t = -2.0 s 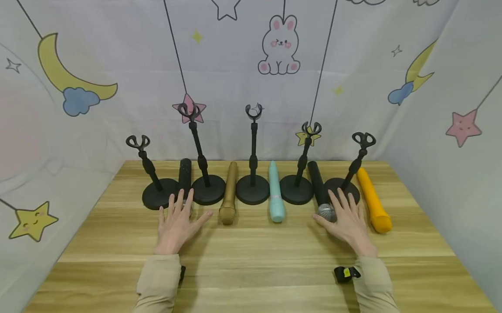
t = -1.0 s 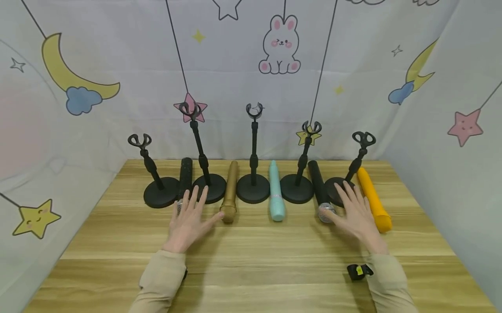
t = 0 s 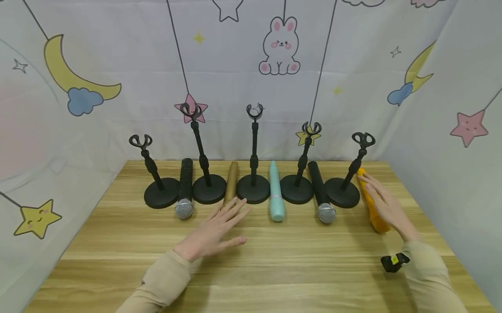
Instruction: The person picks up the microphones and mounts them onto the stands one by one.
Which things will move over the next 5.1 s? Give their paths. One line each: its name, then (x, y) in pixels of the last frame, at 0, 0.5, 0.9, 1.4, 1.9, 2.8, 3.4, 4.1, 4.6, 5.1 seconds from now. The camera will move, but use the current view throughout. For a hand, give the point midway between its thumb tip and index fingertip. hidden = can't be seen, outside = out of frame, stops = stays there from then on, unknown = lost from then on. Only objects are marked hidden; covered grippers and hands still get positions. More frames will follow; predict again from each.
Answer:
orange microphone: (373, 203) (373, 203) (373, 203) (373, 203) (372, 200) (380, 198) (403, 191) (388, 171) (377, 166) (381, 171)
left hand: (244, 221) (251, 230) (255, 235) (257, 239) (257, 239) (261, 240) (275, 237) (276, 232) unknown
right hand: (356, 180) (364, 188) (367, 194) (368, 198) (368, 202) (368, 199) (378, 187) (358, 164) (351, 163) (358, 170)

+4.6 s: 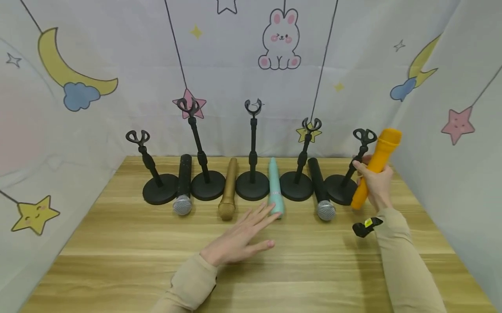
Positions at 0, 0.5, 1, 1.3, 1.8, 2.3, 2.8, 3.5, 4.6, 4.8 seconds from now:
orange microphone: (377, 166) (386, 172) (403, 189) (410, 197) (396, 207) (371, 212) (333, 210) (311, 205) (306, 170) (302, 177)
black microphone stand: (351, 171) (358, 178) (370, 197) (373, 207) (361, 221) (340, 226) (305, 226) (281, 219) stops
right hand: (351, 160) (359, 168) (373, 189) (376, 200) (363, 212) (343, 219) (307, 217) (288, 201) (282, 169) (280, 172)

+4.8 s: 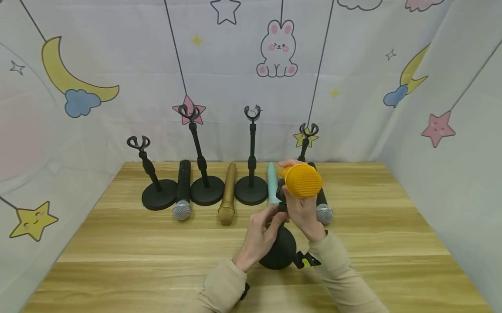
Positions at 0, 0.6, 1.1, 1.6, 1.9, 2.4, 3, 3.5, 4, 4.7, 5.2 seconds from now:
orange microphone: (300, 179) (289, 190) (288, 192) (289, 192) (289, 192) (289, 193) (293, 191) (292, 189) (290, 177) (290, 181) (291, 184)
left hand: (282, 212) (282, 209) (283, 209) (284, 210) (284, 209) (282, 208) (282, 209) (283, 211) (282, 211) (281, 201) (281, 202)
right hand: (280, 175) (270, 175) (268, 175) (267, 174) (267, 175) stops

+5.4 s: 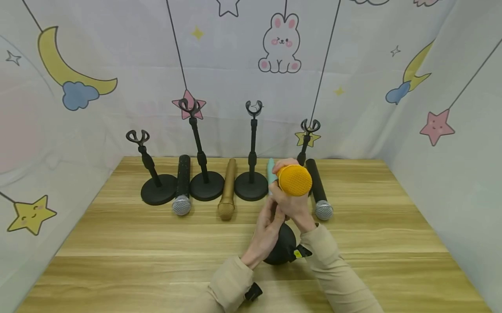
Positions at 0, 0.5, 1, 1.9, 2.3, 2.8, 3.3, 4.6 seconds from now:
orange microphone: (294, 180) (296, 180) (295, 182) (294, 192) stops
left hand: (282, 199) (281, 199) (282, 199) (280, 193) (278, 191) (279, 193) (285, 201) (282, 227)
right hand: (269, 175) (269, 174) (270, 176) (265, 180) (264, 184) (264, 186) (265, 188) (275, 210)

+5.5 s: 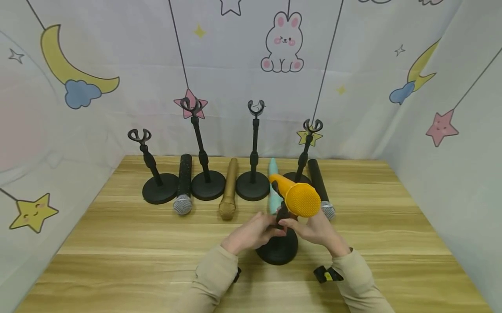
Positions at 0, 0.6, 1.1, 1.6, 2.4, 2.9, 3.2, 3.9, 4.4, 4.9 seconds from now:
orange microphone: (296, 195) (296, 195) (296, 195) (296, 195) (295, 194) (297, 194) (297, 192) (302, 178) (308, 163) (310, 161)
right hand: (279, 216) (275, 214) (275, 213) (280, 213) (282, 204) (280, 202) (281, 201) (284, 186) (287, 174) (289, 173)

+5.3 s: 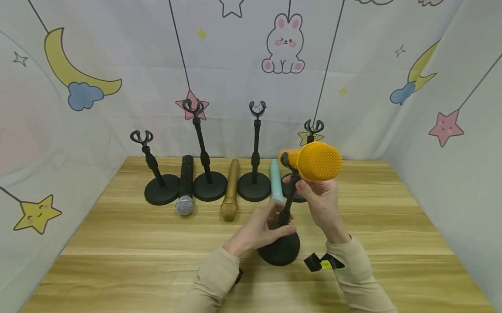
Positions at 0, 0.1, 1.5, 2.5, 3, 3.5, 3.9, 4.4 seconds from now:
left hand: (287, 219) (285, 215) (283, 220) (281, 228) (281, 222) (281, 232) (280, 231) (282, 226)
right hand: (291, 175) (291, 175) (282, 204) (275, 216) stops

